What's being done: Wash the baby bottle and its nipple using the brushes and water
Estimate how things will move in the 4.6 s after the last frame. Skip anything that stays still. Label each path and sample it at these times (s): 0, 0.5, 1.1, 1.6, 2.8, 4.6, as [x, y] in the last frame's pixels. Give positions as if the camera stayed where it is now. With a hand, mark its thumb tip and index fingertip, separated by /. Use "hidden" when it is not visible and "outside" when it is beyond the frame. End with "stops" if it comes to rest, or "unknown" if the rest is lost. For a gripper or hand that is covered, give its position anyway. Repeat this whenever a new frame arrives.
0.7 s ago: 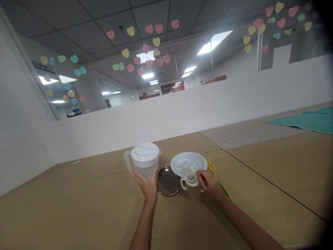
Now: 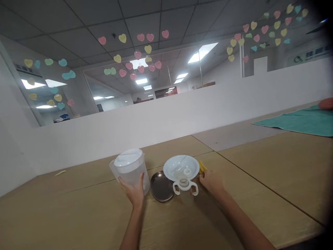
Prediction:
yellow sponge brush with green handle: [207, 176] [207, 172] [201, 161] [192, 162] [190, 160] [187, 155]
left hand: [142, 173]/[118, 176] [177, 169]/[180, 171] [182, 178]/[180, 179] [176, 165]/[176, 161] [175, 156]/[169, 151] unknown
right hand: [203, 174]/[205, 178] [210, 177]/[204, 173] [205, 169]/[203, 163] [197, 170]/[195, 165] [198, 170]/[193, 165] [195, 163]/[191, 159]

